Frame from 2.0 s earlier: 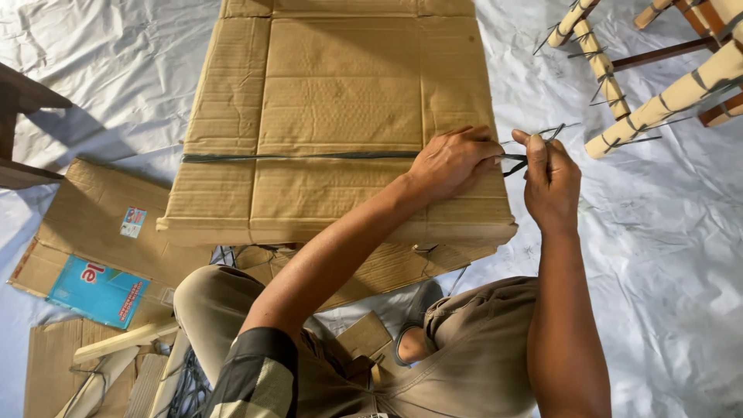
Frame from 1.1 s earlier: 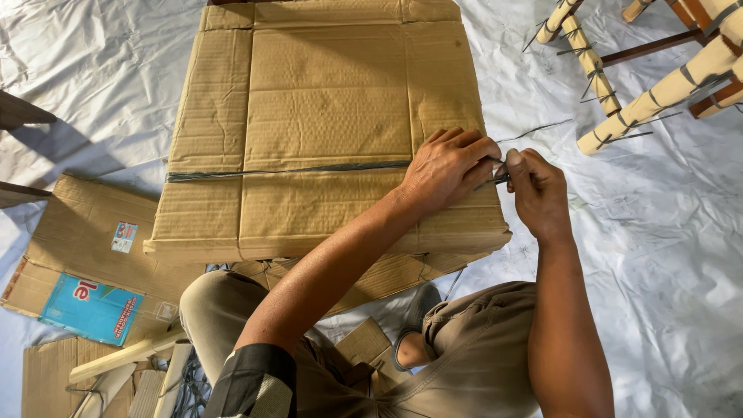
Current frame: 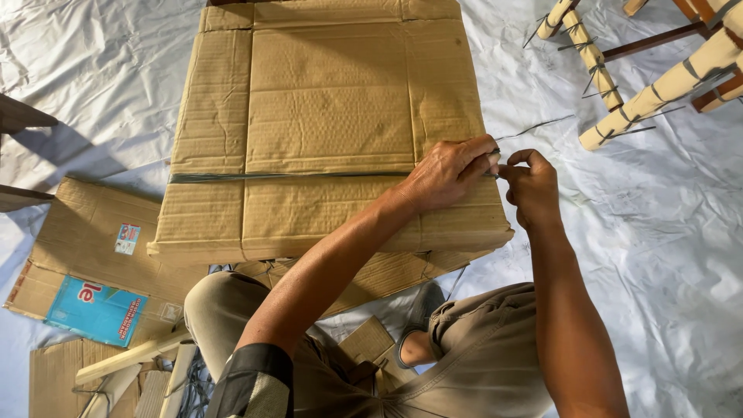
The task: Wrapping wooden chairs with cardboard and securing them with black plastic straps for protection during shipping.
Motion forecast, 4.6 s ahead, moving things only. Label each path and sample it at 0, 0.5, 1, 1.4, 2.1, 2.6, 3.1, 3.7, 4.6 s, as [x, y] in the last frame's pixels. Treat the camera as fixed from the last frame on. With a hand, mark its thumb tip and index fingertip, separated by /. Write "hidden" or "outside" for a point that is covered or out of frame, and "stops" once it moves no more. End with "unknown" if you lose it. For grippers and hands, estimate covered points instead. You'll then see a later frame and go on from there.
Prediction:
left hand: [491, 161]/[491, 166] [490, 164]/[491, 158] [488, 172]/[486, 172] [488, 169]/[481, 171] [488, 163]/[480, 167] [493, 160]/[484, 163] [489, 170]/[485, 164] [481, 180]/[477, 172] [481, 171]/[486, 168]
right hand: [498, 163]/[508, 162] [493, 171]/[485, 163] [490, 168]/[483, 162] [501, 155]/[502, 150] [504, 164]/[502, 170] [499, 174]/[500, 176] [499, 176]/[498, 178] [501, 164]/[508, 167] [502, 169]/[497, 182]

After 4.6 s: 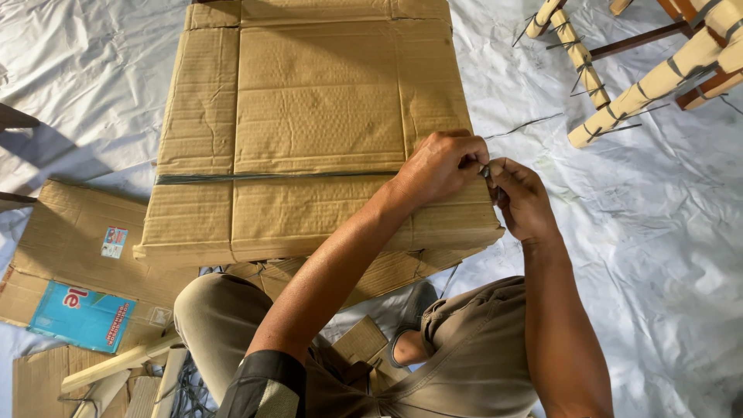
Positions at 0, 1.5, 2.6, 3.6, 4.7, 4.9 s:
left hand: [474, 169]/[478, 166] [469, 172]/[470, 163] [487, 178]/[487, 171] [478, 163]/[481, 159] [480, 175]/[484, 168] [472, 191]/[477, 179]
right hand: [495, 167]/[489, 180] [494, 180]/[492, 195] [486, 175]/[480, 174] [483, 186]/[475, 178] [483, 190]/[472, 175] [493, 181]/[484, 167]

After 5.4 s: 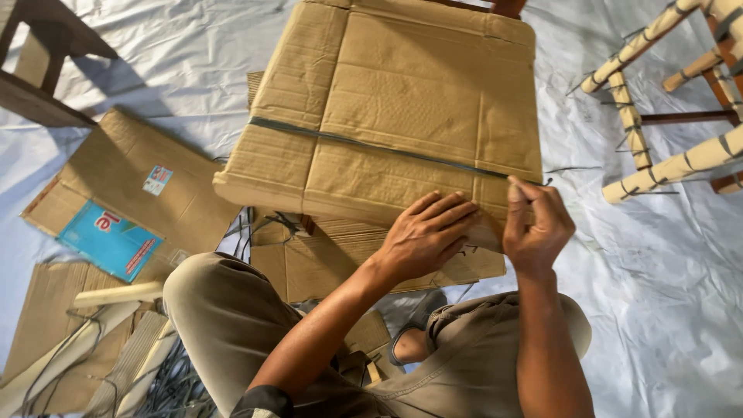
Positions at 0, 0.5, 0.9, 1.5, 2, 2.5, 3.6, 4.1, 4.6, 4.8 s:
black plastic strap: hidden hidden hidden hidden hidden hidden hidden [225, 301] [245, 305] [256, 304]
left hand: [469, 235]/[478, 214] [376, 216]/[374, 194] [345, 226]/[346, 205] [277, 295]/[267, 284] [275, 315]/[267, 311] [279, 303]/[269, 298] [249, 317]/[242, 310] [227, 317]/[223, 305] [277, 321]/[277, 316] [292, 324]/[293, 315]
right hand: [518, 185]/[512, 176] [373, 202]/[372, 197] [293, 230]/[291, 224] [208, 312]/[200, 307] [207, 321]/[199, 315] [216, 299]/[214, 292] [230, 303]/[231, 296] [216, 292]/[231, 288] [172, 279]/[168, 283] [167, 282]/[161, 288]

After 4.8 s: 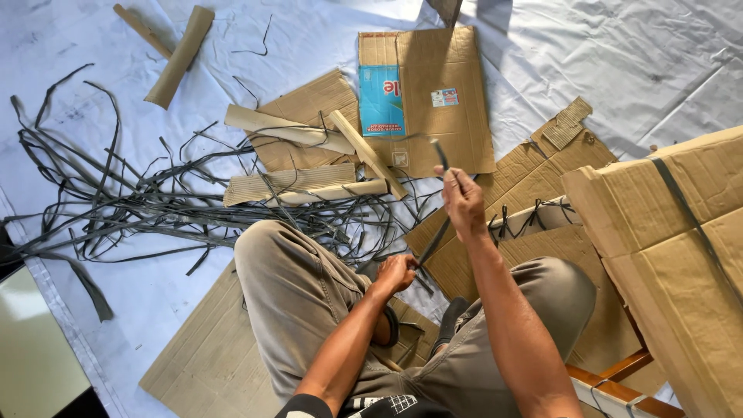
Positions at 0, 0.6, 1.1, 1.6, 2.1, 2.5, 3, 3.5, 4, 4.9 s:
black plastic strap: [435, 239] [408, 244] [448, 243] [424, 231] [431, 251] [441, 247] [499, 237] [512, 280] [496, 256] [502, 278]
left hand: [412, 270]/[419, 265] [368, 197]/[386, 200] [445, 236]/[448, 234] [368, 205]/[377, 215] [382, 196]/[394, 203] [392, 194]/[405, 199] [492, 243]/[496, 243] [519, 249]/[523, 245] [550, 177]/[552, 169] [504, 153]/[516, 182]
right hand: [449, 172]/[436, 169] [431, 258]/[437, 261] [447, 253]/[448, 246] [471, 245]/[473, 245] [454, 299]/[465, 296] [460, 329]/[464, 319] [521, 231]/[507, 226] [570, 261]/[561, 265] [536, 244]/[534, 249] [557, 242]/[549, 235]

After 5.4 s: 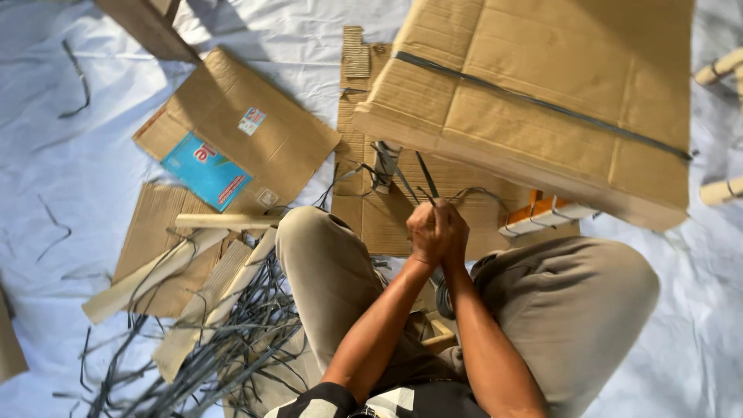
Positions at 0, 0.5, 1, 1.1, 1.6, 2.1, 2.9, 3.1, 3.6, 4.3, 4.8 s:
black plastic strap: [425, 186] [448, 209] [452, 220] [460, 222] [482, 205] [472, 192] [464, 198] [463, 191] [657, 186] [405, 173] [385, 144]
left hand: [427, 199]/[443, 219] [506, 225]/[517, 244] [524, 232]/[514, 223] [524, 229]/[521, 224] [521, 198]/[524, 197] [509, 184]/[513, 189] [512, 193]/[514, 189] [519, 202]/[520, 199] [485, 197]/[498, 189] [361, 162]/[371, 162] [387, 21]/[399, 22]
right hand: [435, 213]/[433, 212] [518, 223]/[521, 220] [516, 233]/[519, 225] [515, 232]/[517, 231] [542, 211]/[536, 210] [558, 210]/[554, 215] [621, 202]/[614, 214] [635, 185]/[625, 193] [666, 172]/[652, 172] [702, 121]/[704, 118] [694, 124]/[692, 118]

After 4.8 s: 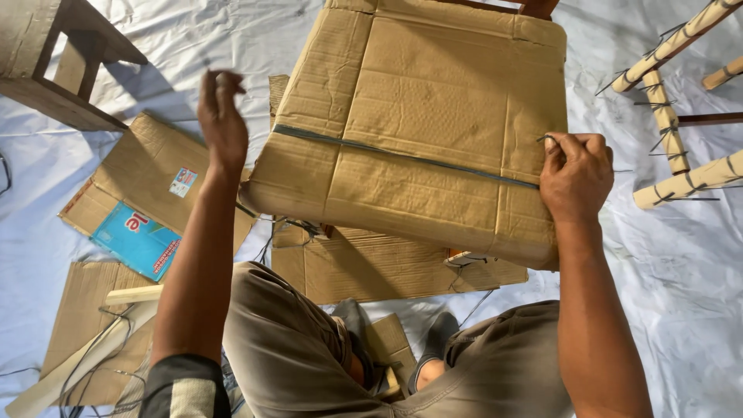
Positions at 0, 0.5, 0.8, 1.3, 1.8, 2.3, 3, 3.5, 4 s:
black plastic strap: [244, 207] [356, 93] [403, 112] [402, 114] [414, 102] [415, 107] [431, 106] stops
left hand: [225, 86]/[242, 84] [454, 87]/[466, 77] [521, 123]/[536, 111] [513, 133]/[529, 122] [376, 87]/[383, 81] [295, 60]/[274, 67] [520, 129]/[519, 126] [553, 138]/[555, 139] [555, 145]/[556, 139]
right hand: [553, 142]/[550, 137] [548, 148]/[546, 138] [542, 147]/[542, 146] [529, 142]/[523, 135] [553, 146]/[546, 134] [551, 146]/[552, 141] [613, 139]/[612, 142] [588, 128]/[583, 122] [586, 126]/[595, 127]

